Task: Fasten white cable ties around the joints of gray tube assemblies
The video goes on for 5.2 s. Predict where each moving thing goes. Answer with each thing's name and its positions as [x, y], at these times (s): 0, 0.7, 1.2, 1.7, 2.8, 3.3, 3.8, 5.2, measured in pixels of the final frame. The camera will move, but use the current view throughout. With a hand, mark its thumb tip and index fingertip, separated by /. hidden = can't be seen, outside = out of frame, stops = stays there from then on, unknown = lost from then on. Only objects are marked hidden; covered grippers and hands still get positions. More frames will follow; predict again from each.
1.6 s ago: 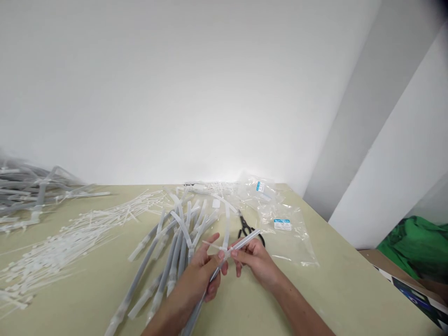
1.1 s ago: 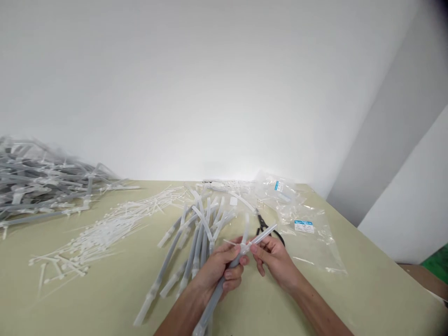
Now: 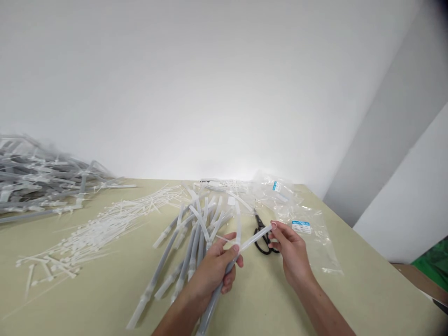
white cable tie: [274, 228] [271, 230] [275, 233] [282, 242] [260, 256] [254, 255] [254, 258] [255, 262]
left hand: [240, 244]/[236, 235] [243, 243]/[235, 228] [245, 247]/[234, 227] [243, 245]/[237, 232] [244, 245]/[238, 231] [241, 244]/[239, 234] [244, 248]/[239, 238] [248, 252]/[246, 268]
right hand: [274, 226]/[273, 223] [274, 227]/[270, 220] [277, 226]/[274, 223] [278, 229]/[275, 226] [254, 244]/[248, 241] [251, 247]/[245, 251] [248, 250]/[247, 260] [249, 253]/[251, 267]

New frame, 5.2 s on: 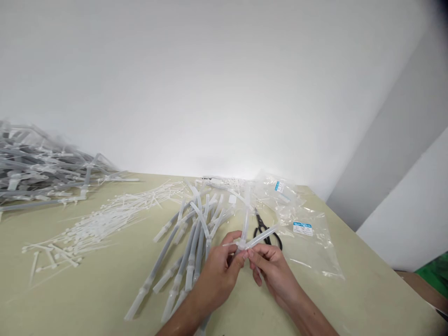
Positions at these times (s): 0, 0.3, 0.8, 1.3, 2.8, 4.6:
gray Y-shaped tube assembly: [237, 257] [237, 257] [237, 255] [242, 260] [232, 297] [236, 265]
white cable tie: [255, 261] [255, 262] [248, 246] [255, 246] [212, 273] hidden
left hand: [247, 251]/[245, 267] [246, 246]/[242, 234] [237, 239]/[247, 253] [245, 241]/[253, 257] [221, 276]/[216, 287] unknown
right hand: [248, 252]/[250, 266] [248, 251]/[249, 264] [259, 238]/[250, 234] [256, 247]/[248, 243] [228, 278]/[222, 284] [233, 247]/[230, 252]

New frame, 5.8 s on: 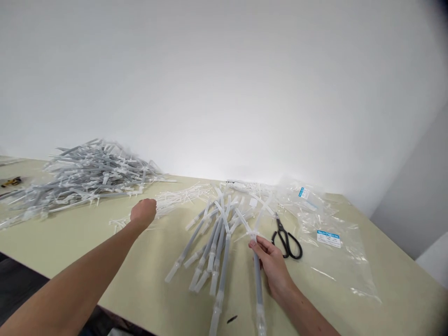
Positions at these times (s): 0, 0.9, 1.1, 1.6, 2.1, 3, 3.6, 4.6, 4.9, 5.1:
gray Y-shaped tube assembly: [255, 250] [264, 244] [263, 242] [266, 241] [255, 249] [256, 246] [254, 248] [255, 247] stops
white cable tie: [242, 237] [258, 232] [253, 227] [256, 230] hidden hidden [241, 238] [241, 241] [241, 242] [244, 239]
white cable tie: hidden [240, 216] [244, 221] [246, 231] [251, 243] [263, 239] [255, 240] stops
right hand: [252, 242]/[248, 238] [263, 237]/[261, 223] [259, 239]/[260, 226] [265, 238]/[262, 227] [251, 247]/[255, 243] [252, 243]/[268, 232] [253, 252]/[248, 240] [258, 246]/[261, 233] stops

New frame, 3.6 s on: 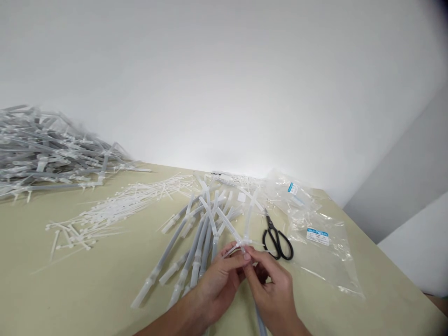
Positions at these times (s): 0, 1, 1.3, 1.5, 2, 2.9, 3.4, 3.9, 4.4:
gray Y-shaped tube assembly: [251, 261] [251, 259] [251, 259] [255, 260] [251, 262] [248, 262] [239, 254] [238, 253] [245, 252]
white cable tie: [234, 249] [234, 253] [234, 255] [237, 249] [233, 249] [231, 247] [244, 240] [256, 234] hidden
white cable tie: [252, 251] [248, 248] [249, 251] [249, 251] [248, 250] [250, 250] [261, 243] [253, 240] [243, 237]
left hand: [250, 257]/[250, 249] [249, 250]/[255, 243] [244, 245]/[250, 245] [243, 244]/[242, 233] [249, 250]/[250, 263] [248, 252]/[252, 256] [235, 235]/[243, 232] [241, 241]/[240, 231] [247, 245]/[252, 244]
right hand: [248, 265]/[243, 252] [254, 258]/[256, 240] [256, 258]/[259, 241] [257, 257]/[260, 241] [251, 259]/[251, 252] [252, 257]/[249, 254] [280, 243]/[277, 240] [264, 242]/[264, 244] [257, 247]/[250, 241]

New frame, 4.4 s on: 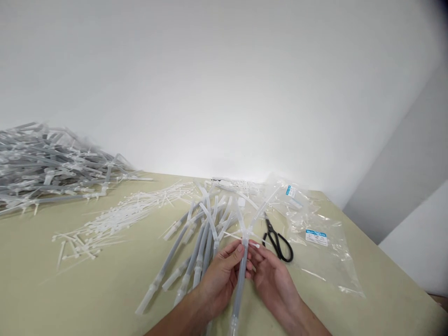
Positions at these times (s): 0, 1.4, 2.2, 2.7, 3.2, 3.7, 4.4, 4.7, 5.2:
gray Y-shaped tube assembly: [244, 254] [248, 263] [251, 265] [248, 267] [247, 269] [249, 267] [253, 267] [253, 265] [250, 261]
white cable tie: [242, 240] [244, 249] [248, 253] [248, 255] [245, 257] [243, 254] [244, 255] [245, 255] [254, 251]
left hand: [246, 247]/[251, 246] [251, 254]/[244, 248] [249, 253]/[251, 260] [248, 255]/[250, 261] [242, 258]/[247, 249] [243, 254]/[247, 256] [247, 252]/[249, 260] [247, 250]/[248, 256] [261, 264]/[259, 269]

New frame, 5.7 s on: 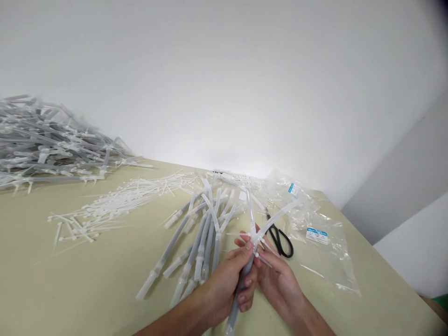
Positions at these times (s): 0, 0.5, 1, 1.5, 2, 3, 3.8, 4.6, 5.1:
gray Y-shaped tube assembly: [251, 258] [239, 250] [241, 253] [239, 254] [239, 254] [241, 252] [233, 254] [235, 250] [236, 247]
white cable tie: [263, 260] [252, 247] [251, 244] [252, 244] [250, 243] [250, 244] [238, 240] hidden hidden
left hand: [249, 239]/[259, 266] [239, 233]/[246, 258] [239, 235]/[250, 245] [238, 234]/[240, 269] [238, 236]/[239, 273] [246, 242]/[248, 259] [238, 237]/[243, 240] unknown
right hand: [260, 248]/[253, 227] [261, 249]/[253, 258] [257, 248]/[256, 258] [259, 246]/[257, 253] [258, 246]/[250, 247] [258, 259]/[250, 248] [265, 258]/[269, 245] [101, 254]/[106, 249] [116, 237]/[116, 234]

